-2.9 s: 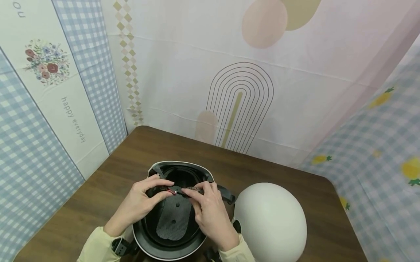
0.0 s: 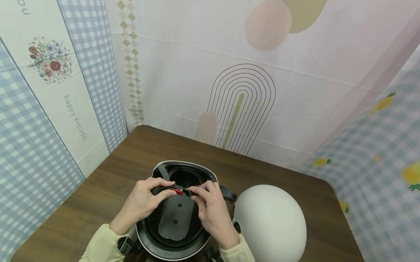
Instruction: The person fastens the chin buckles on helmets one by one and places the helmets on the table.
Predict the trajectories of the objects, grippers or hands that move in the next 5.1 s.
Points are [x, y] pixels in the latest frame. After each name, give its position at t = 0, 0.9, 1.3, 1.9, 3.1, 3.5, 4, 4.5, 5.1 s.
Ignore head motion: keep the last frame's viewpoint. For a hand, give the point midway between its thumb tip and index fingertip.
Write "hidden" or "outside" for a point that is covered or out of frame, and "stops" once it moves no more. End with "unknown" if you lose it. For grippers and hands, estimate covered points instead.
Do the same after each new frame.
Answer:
white helmet with black chin strap: [177, 211] [178, 211] [178, 211] [178, 209] [179, 207] [178, 204] [178, 202] stops
left hand: [177, 188] [178, 190] [176, 189] [175, 193] [160, 175] stops
right hand: [190, 193] [186, 195] [185, 195] [196, 193] [212, 183] [211, 180] [208, 179] stops

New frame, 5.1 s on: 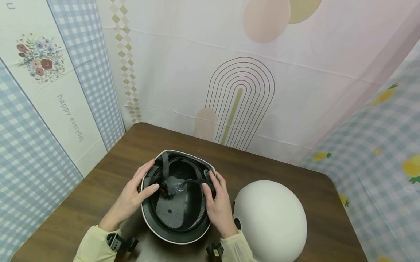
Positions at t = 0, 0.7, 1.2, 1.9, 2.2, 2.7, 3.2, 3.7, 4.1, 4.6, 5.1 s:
white helmet with black chin strap: [178, 197] [184, 191] [185, 191] [181, 194] [182, 194] [185, 193] [188, 188] [190, 186] [192, 186] [187, 184] [183, 186]
left hand: [158, 172] [168, 170] [171, 170] [167, 171] [160, 169] [162, 169] [165, 164] [167, 162] unknown
right hand: [208, 177] [211, 176] [212, 176] [171, 177] [172, 180] [174, 179] [184, 172] [192, 166] [195, 165] [194, 159] [194, 159]

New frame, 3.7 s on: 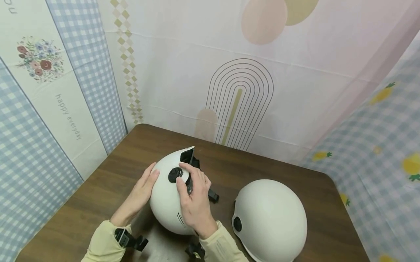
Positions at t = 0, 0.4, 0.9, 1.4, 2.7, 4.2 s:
right hand: [180, 171] [182, 170] [183, 164] [183, 164] [199, 156] [205, 160]

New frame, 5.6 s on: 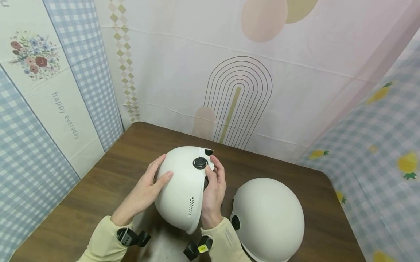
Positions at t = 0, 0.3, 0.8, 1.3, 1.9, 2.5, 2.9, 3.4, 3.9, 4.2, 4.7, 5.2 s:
right hand: [212, 161] [213, 162] [215, 162] [217, 163] [219, 166] [222, 167] [221, 171] [218, 172] [212, 173] [206, 175] [204, 176] [202, 179]

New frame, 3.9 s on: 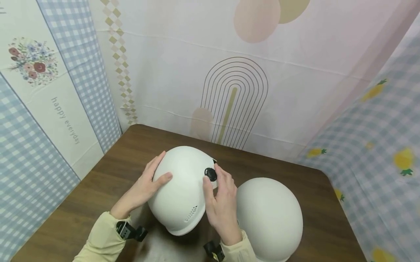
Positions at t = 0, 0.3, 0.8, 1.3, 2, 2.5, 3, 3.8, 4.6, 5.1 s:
right hand: [211, 170] [206, 172] [204, 173] [202, 177] [199, 178] [199, 179] [198, 179] [196, 182] stops

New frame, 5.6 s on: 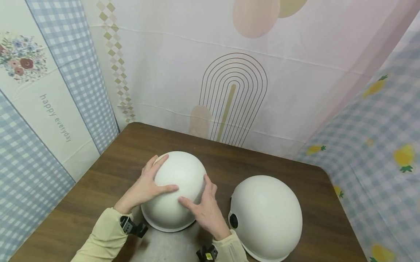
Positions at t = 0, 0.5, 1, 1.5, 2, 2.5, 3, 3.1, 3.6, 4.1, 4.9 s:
right hand: [195, 184] [191, 186] [189, 189] [192, 186] [197, 186] [225, 187] [293, 201] [305, 207] [308, 218] [301, 216] [297, 215]

